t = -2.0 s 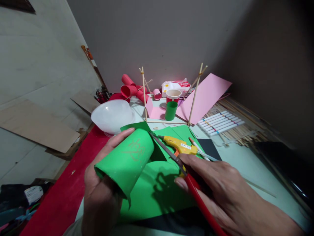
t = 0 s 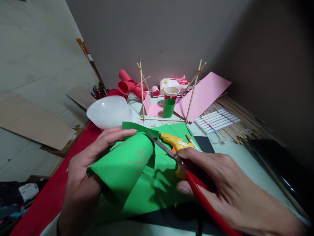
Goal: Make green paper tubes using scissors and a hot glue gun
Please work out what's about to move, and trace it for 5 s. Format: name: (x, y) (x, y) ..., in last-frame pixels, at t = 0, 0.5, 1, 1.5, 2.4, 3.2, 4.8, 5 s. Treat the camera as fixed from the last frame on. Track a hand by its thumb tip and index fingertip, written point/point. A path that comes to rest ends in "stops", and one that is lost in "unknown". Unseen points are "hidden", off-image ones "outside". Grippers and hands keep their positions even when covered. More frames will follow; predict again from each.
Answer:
green paper tube with flat base: (124, 163) (126, 166) (124, 162) (126, 162) (130, 152) hidden hidden (123, 146)
red-handled scissors: (190, 176) (191, 178) (192, 178) (190, 178) (188, 169) (193, 154) (214, 136) (199, 160)
left hand: (127, 149)/(130, 135) (127, 150)/(136, 138) (129, 150)/(131, 141) (119, 155)/(132, 145) (124, 148)/(131, 132) unknown
right hand: (176, 178)/(178, 171) (176, 181)/(176, 173) (178, 183)/(178, 177) (176, 182)/(180, 174) (177, 171)/(175, 163) (170, 172)/(176, 146) (191, 144)/(195, 130) (184, 161)/(184, 148)

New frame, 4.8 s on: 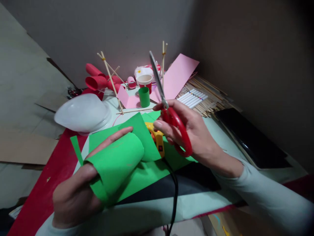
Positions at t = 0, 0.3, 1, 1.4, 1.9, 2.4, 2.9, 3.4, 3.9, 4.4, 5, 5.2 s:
green paper tube with flat base: hidden (92, 143) (92, 146) (93, 146) (96, 146) (95, 147) (93, 149) (92, 151) (90, 151) (90, 153) (88, 156) (82, 156)
red-handled scissors: (169, 115) (159, 139) (147, 158) (147, 157) (147, 157) (149, 156) (151, 157) stops
right hand: (150, 126)/(155, 113) (146, 143)/(148, 131) (138, 162)/(142, 159) (140, 159)/(143, 161) (144, 155)/(143, 159) (137, 164)/(142, 154) (143, 159)/(147, 161) (140, 161)/(146, 157) (140, 161)/(144, 155) (139, 160)/(145, 155) (143, 162)/(146, 158) (143, 162)/(145, 157)

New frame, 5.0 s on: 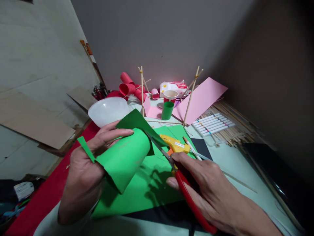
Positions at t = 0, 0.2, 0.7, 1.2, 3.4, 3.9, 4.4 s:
green paper tube with flat base: (126, 157) (124, 157) (119, 160) hidden hidden hidden hidden
red-handled scissors: (179, 174) (179, 174) (182, 177) (179, 177) (172, 177) (173, 174) (174, 178)
left hand: (130, 146)/(128, 134) (129, 143)/(127, 134) (116, 132)/(110, 113) unknown
right hand: (169, 178)/(169, 173) (168, 177)/(171, 173) (173, 179)/(172, 180) (168, 178)/(169, 175) (164, 178)/(164, 175) (164, 176)/(165, 176) (165, 181)/(170, 180)

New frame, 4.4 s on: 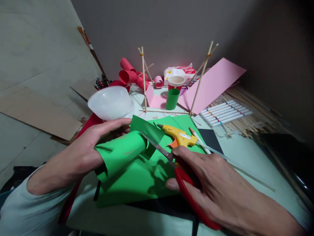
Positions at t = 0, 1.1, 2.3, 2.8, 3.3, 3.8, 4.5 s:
green paper tube with flat base: hidden (124, 161) outside outside outside outside (141, 192)
red-handled scissors: (179, 171) (188, 130) stops
right hand: (168, 174)/(175, 173) (188, 142)/(185, 137) unknown

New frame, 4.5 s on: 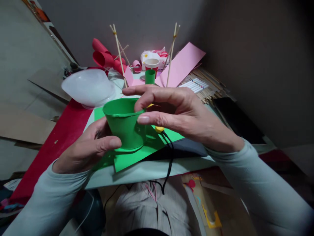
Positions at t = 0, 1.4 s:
green paper tube with flat base: (126, 125) (40, 87)
yellow hot glue gun: (158, 128) (163, 118)
left hand: (128, 131)/(132, 113) (20, 77)/(52, 71)
right hand: (136, 120)/(131, 120) (159, 121)/(167, 115)

